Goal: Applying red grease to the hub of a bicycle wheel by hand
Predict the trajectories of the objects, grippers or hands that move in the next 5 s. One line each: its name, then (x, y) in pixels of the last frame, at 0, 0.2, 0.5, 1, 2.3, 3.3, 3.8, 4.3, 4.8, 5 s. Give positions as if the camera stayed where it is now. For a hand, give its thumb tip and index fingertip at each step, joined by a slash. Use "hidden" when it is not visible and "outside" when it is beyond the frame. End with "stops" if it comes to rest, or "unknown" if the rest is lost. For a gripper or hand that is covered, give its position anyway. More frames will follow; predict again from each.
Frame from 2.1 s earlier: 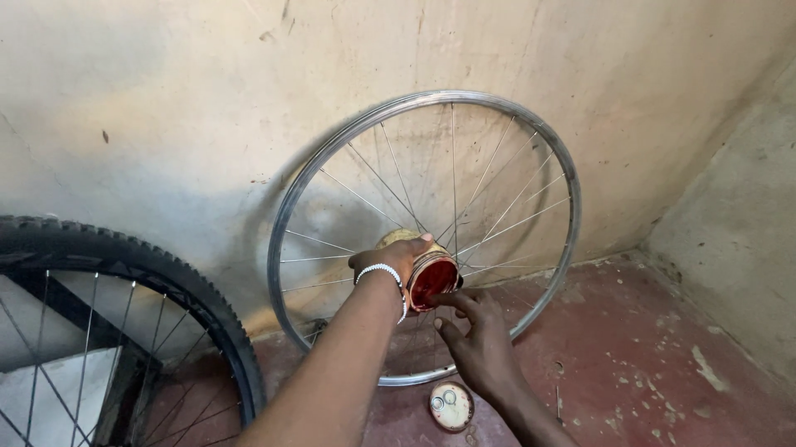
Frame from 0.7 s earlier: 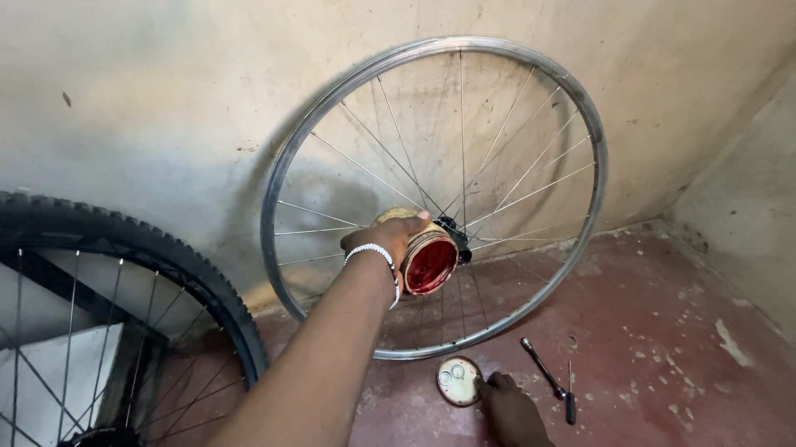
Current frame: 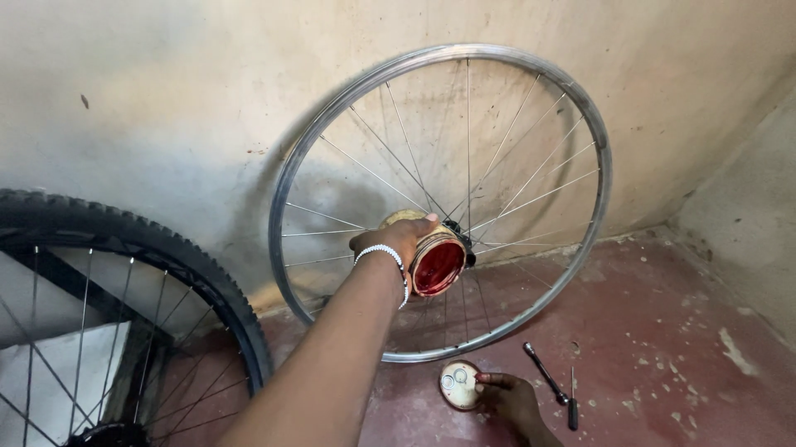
open jar of red grease: (427, 253) (426, 251) (422, 245) (425, 242) (426, 241) (427, 221) (436, 201) (475, 144) (504, 186) (470, 179)
silver bicycle wheel without tire: (442, 204) (442, 204) (442, 204) (442, 204) (442, 204) (441, 204) (437, 208) (424, 214) (411, 227) (432, 216)
left hand: (430, 218)/(379, 247) (430, 214)/(377, 245) (425, 206)/(377, 238) (427, 204)/(377, 235) (427, 200)/(386, 232) (427, 178)/(399, 207) (434, 150)/(402, 188) (499, 96)/(412, 117) (432, 64)/(476, 132) (411, 86)/(442, 131)
right hand: (481, 390)/(478, 384) (481, 378)/(477, 366) (485, 332)/(481, 318) (477, 288)/(484, 255) (467, 304)/(471, 261) (460, 264)/(513, 211) (456, 239)/(507, 214) (496, 240)/(532, 228) (494, 237)/(535, 238) (521, 249)/(522, 265)

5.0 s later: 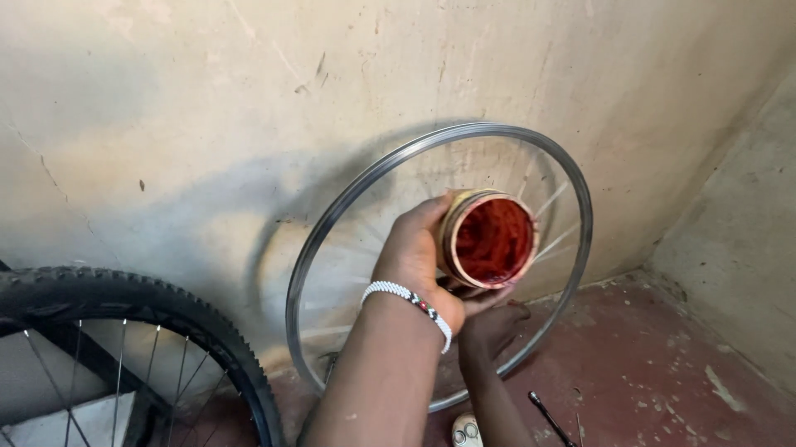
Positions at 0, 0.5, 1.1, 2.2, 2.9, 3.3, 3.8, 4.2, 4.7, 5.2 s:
open jar of red grease: (486, 240) (457, 249) (442, 280) (444, 298) (433, 301) (442, 297) (441, 301) (442, 298) (437, 295) (442, 289)
left hand: (449, 184)/(462, 208) (431, 205)/(444, 225) (426, 244)/(438, 257) (447, 269)/(409, 280) (432, 269)/(397, 291) (438, 269)/(427, 276) (437, 271)/(420, 284) (440, 267)/(422, 281) (433, 263)/(417, 274) (437, 257)/(428, 267)
right hand: (515, 294)/(516, 309) (492, 280)/(512, 293) (503, 325)/(506, 310) (464, 351)/(457, 329) (504, 421)/(492, 411) (495, 443)/(486, 435) (491, 432)/(493, 446) (491, 435)/(491, 428) (492, 365)/(489, 359) (475, 327)/(483, 302)

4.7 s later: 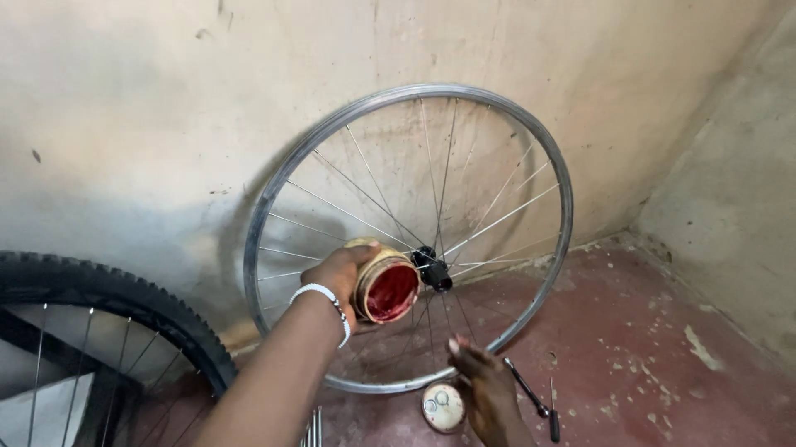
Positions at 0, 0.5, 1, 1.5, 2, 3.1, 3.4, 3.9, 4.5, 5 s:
open jar of red grease: (381, 283) (383, 278) (388, 279) (391, 279) (391, 279) (392, 279) stops
left hand: (372, 248)/(359, 259) (373, 241)/(369, 251) (380, 241)/(370, 250) (383, 241)/(373, 254) (383, 244)/(373, 253) (384, 243)/(372, 256) (385, 244)/(375, 252) stops
right hand: (454, 351)/(454, 342) (431, 313)/(443, 283) (426, 305)/(436, 286) (445, 296)/(444, 281) (444, 297)/(444, 285) (451, 292)/(441, 279) (454, 292)/(440, 283) (452, 300)/(447, 280) (421, 312)/(437, 284) (428, 305)/(427, 294)

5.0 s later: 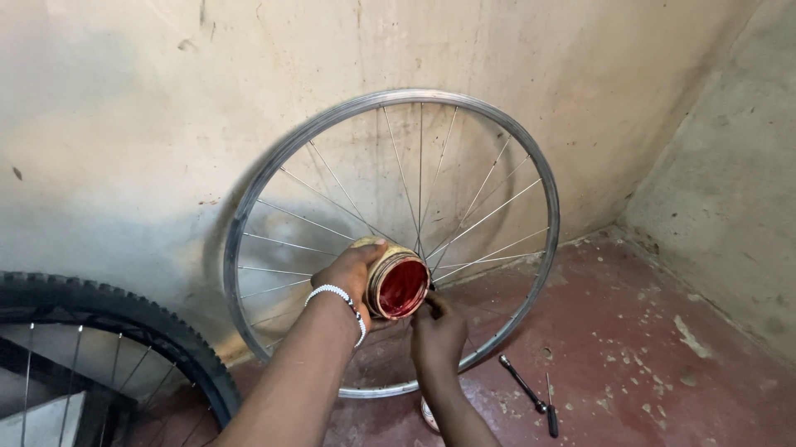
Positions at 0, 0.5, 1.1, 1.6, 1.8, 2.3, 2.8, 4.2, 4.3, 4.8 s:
left hand: (380, 245)/(372, 254) (378, 240)/(366, 260) (389, 249)/(357, 262) (383, 247)/(350, 271) (383, 250)/(356, 272) (385, 256)/(361, 278) (385, 255)/(360, 276) (376, 241)/(363, 254) (375, 238)/(367, 250) (376, 232)/(367, 244)
right hand: (423, 309)/(422, 298) (455, 287)/(436, 290) (415, 322)/(410, 304) (459, 333)/(453, 304) (476, 386)/(463, 374) (472, 428)/(464, 414) (472, 424)/(465, 412) (412, 338)/(429, 289) (409, 336)/(433, 288) (414, 323)/(426, 282)

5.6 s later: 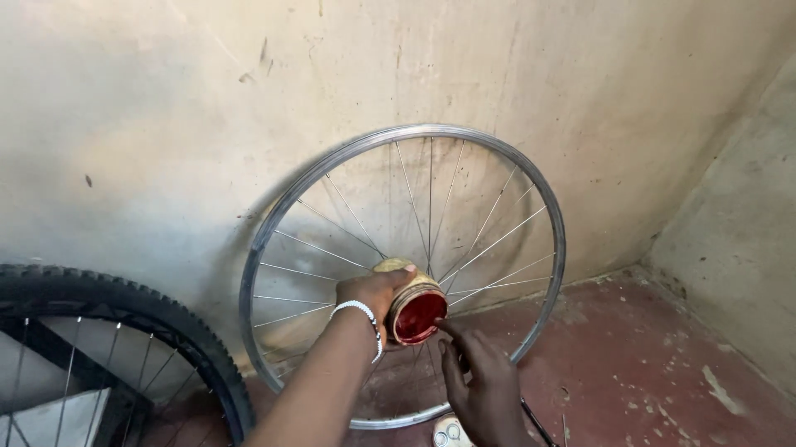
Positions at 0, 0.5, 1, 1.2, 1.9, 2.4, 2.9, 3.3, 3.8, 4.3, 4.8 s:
left hand: (407, 269)/(390, 286) (415, 276)/(387, 288) (412, 279)/(370, 288) (414, 279)/(375, 289) (419, 283)/(387, 289) (418, 281)/(373, 287) (414, 280)/(376, 293) (412, 281)/(376, 295) (413, 281)/(372, 298) (413, 279)/(373, 297) (396, 262)/(390, 271)
right hand: (444, 350)/(441, 324) (434, 369)/(424, 337) (430, 364)/(433, 326) (430, 363)/(432, 326) (425, 369)/(425, 340) (427, 365)/(426, 330) (489, 430)/(478, 414) outside/(473, 440) outside/(477, 439) outside/(479, 435) (456, 374)/(459, 356)

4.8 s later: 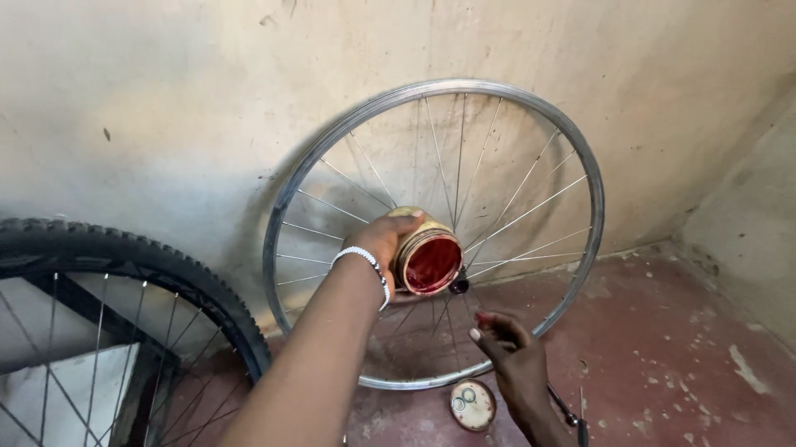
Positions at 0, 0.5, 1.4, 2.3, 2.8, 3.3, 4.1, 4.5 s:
left hand: (417, 217)/(410, 229) (421, 217)/(413, 229) (425, 221)/(409, 235) (423, 227)/(414, 237) (424, 225)/(413, 235) (427, 227)/(412, 240) (431, 233)/(420, 241) (421, 221)/(387, 244)
right hand: (474, 338)/(478, 320) (465, 318)/(463, 288) (480, 345)/(472, 334) (494, 427)/(486, 424) (501, 418)/(502, 415) (522, 428)/(518, 417) (522, 440)/(511, 423) (484, 353)/(493, 337)

